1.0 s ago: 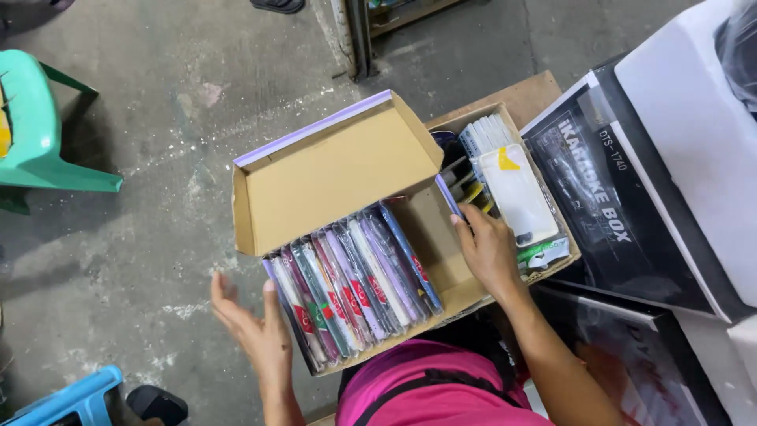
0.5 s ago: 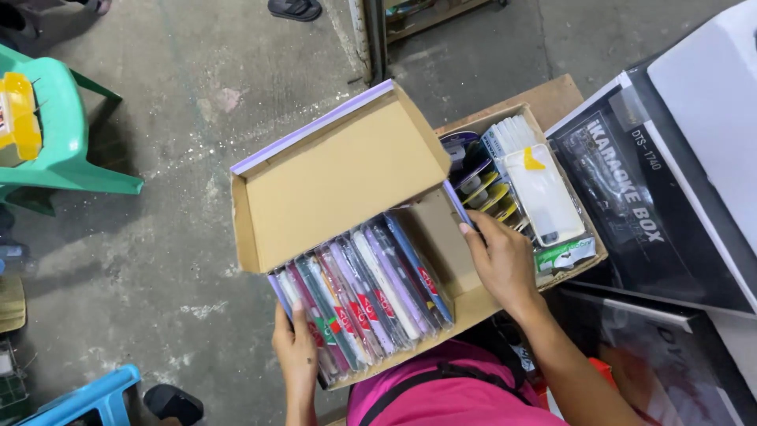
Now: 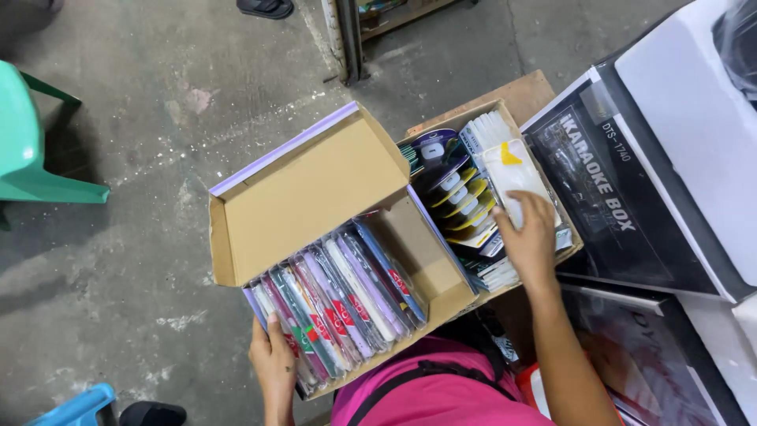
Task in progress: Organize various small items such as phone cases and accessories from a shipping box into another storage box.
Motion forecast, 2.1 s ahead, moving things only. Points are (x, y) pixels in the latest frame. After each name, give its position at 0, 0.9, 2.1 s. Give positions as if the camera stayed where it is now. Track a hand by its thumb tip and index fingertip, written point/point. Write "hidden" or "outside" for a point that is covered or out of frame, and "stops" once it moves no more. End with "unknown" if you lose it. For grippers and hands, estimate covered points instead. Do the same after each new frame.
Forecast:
white packaged phone case with yellow sticker: (519, 189) (465, 215) (333, 269)
left hand: (270, 315)/(269, 304) (303, 315)/(232, 298) (311, 327)/(304, 302)
right hand: (495, 211)/(510, 193) (525, 261)/(508, 212) (359, 254)/(390, 187)

